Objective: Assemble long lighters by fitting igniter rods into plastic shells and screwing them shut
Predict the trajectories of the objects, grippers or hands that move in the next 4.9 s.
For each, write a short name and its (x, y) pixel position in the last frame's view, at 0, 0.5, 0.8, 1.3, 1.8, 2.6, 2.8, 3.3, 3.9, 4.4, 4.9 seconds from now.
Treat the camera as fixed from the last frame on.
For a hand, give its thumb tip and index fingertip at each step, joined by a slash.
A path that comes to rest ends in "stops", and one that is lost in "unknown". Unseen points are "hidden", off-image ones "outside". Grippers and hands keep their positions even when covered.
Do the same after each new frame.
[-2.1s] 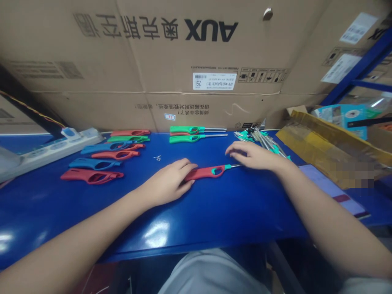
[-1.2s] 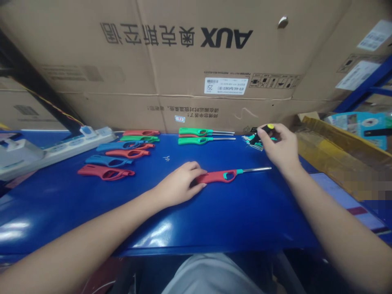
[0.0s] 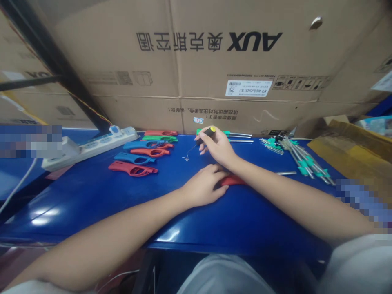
red long lighter: (235, 180) (235, 181) (238, 181) (239, 180) (240, 180) (250, 179) (250, 178) (251, 178) (248, 180) (247, 180) (243, 181)
black and yellow screwdriver: (203, 138) (204, 140) (204, 139) (206, 140) (221, 137) (257, 155) (257, 155) (259, 156) (264, 163) (263, 163) (259, 161)
small silver screw: hidden hidden hidden (189, 157) (197, 153) (233, 174) (233, 174) (235, 176) (239, 187) (242, 188) (237, 180)
left hand: (227, 186)/(234, 178) (228, 187)/(233, 178) (228, 187)/(232, 178) (228, 186)/(232, 179) (229, 187)/(232, 175) (239, 184)/(238, 176) (238, 181)/(237, 178) (236, 180)/(236, 181) (237, 191)/(236, 191) (241, 195)/(240, 194) (230, 191)/(234, 177)
right hand: (198, 132)/(201, 135) (203, 132)/(205, 135) (205, 129)/(206, 133) (205, 130)/(208, 133) (226, 125)/(225, 130) (265, 141)/(264, 146) (266, 140)/(264, 145) (267, 141)/(265, 146) (265, 154)/(261, 155) (258, 158)/(255, 152) (258, 156)/(255, 149)

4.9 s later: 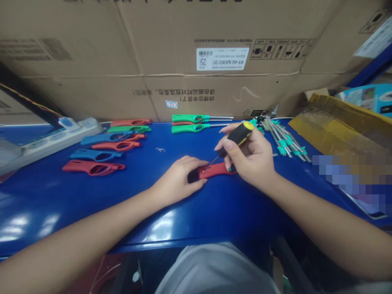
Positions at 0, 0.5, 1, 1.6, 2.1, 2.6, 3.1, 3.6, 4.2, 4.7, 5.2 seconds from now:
black and yellow screwdriver: (227, 147) (225, 150) (225, 150) (224, 152) (223, 155) (224, 156) (223, 152) (211, 150) (214, 154) stops
left hand: (206, 180)/(210, 166) (209, 183)/(213, 169) (209, 183)/(213, 170) (209, 185)/(212, 170) (210, 189)/(212, 176) (211, 190)/(208, 183) (212, 191)/(207, 183) (214, 192)/(208, 184) (214, 193)/(209, 184) (214, 192)/(210, 182) (213, 192)/(212, 182)
right hand: (224, 142)/(224, 133) (219, 150)/(219, 139) (218, 149)/(218, 141) (216, 154)/(216, 139) (213, 159)/(212, 141) (216, 157)/(215, 141) (210, 157)/(211, 135) (203, 158)/(193, 132) (212, 147)/(201, 127) (212, 150)/(200, 130) (217, 146)/(198, 128)

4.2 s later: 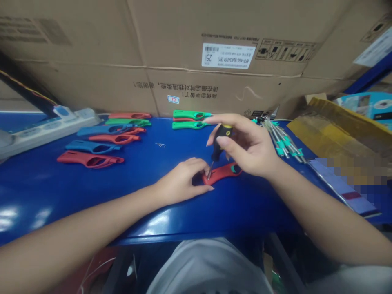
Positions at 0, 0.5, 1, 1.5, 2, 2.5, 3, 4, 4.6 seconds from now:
black and yellow screwdriver: (217, 149) (218, 150) (217, 151) (222, 156) (217, 152) (223, 154) (215, 151) (218, 149) (222, 156)
right hand: (217, 142)/(206, 122) (217, 145)/(204, 125) (222, 141)/(204, 123) (217, 159)/(203, 138) (218, 148)/(202, 131) (216, 155)/(207, 133) (224, 146)/(201, 129) (224, 143)/(202, 123) (221, 156)/(208, 138)

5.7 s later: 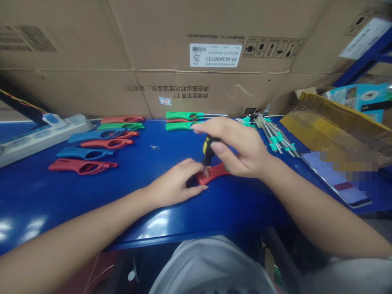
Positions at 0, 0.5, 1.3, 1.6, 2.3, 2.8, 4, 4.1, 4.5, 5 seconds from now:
red long lighter: (219, 170) (218, 170) (212, 176) (215, 174) (214, 174) (218, 171) stops
right hand: (210, 150)/(193, 136) (209, 144)/(196, 137) (202, 165)/(190, 149) (202, 163)/(191, 148) (201, 160)/(189, 142) (207, 152)/(191, 140) (209, 144)/(188, 133) (205, 147)/(188, 136) (204, 154)/(191, 144) (204, 157)/(195, 143)

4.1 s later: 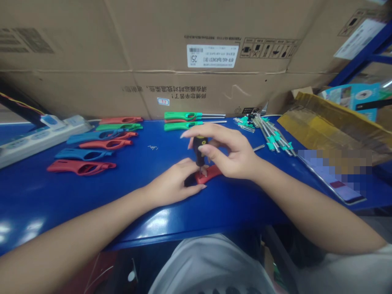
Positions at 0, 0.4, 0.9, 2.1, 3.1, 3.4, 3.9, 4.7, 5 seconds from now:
red long lighter: (216, 171) (215, 172) (216, 171) (215, 172) (212, 173) (212, 174) (216, 169) (198, 152) (188, 126)
black and yellow screwdriver: (200, 154) (202, 156) (206, 154) (205, 157) (200, 161) (200, 162) (212, 141) (271, 117) (268, 122)
left hand: (204, 186)/(207, 176) (203, 186)/(206, 177) (203, 187)/(206, 177) (203, 187)/(207, 176) (202, 186)/(205, 177) (202, 186)/(206, 176) (201, 185)/(205, 175) (187, 156)/(190, 150) (179, 131)/(179, 129)
right hand: (202, 147)/(185, 136) (201, 154)/(188, 144) (201, 156)/(192, 142) (202, 160)/(188, 146) (206, 157)/(181, 150) (199, 162)/(185, 157) (211, 136)/(202, 113) (264, 120)/(260, 116) (264, 126)/(261, 127)

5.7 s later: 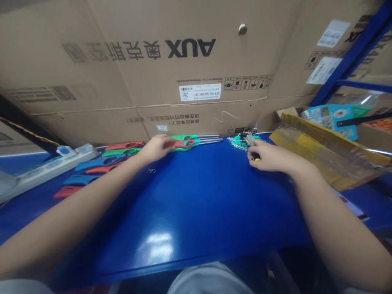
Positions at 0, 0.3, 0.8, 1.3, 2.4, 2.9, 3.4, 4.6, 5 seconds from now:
blue plastic lighter shell: (96, 163) (96, 163) (96, 163) (96, 163) (96, 163) (103, 161) (109, 158) (195, 199) (198, 192)
left hand: (175, 147)/(176, 144) (175, 147)/(175, 144) (175, 147)/(174, 144) (175, 147)/(173, 144) (174, 149)/(171, 143) (127, 157)/(116, 153) (120, 160)/(113, 161) (202, 210)/(203, 209) (196, 200)/(204, 189)
right hand: (252, 162)/(252, 162) (252, 168)/(251, 164) (253, 167)/(251, 160) (240, 156)/(237, 154) (232, 169)/(229, 175) (223, 170)/(221, 172) (221, 172)/(220, 173) (206, 211)/(208, 209) (214, 193)/(211, 194)

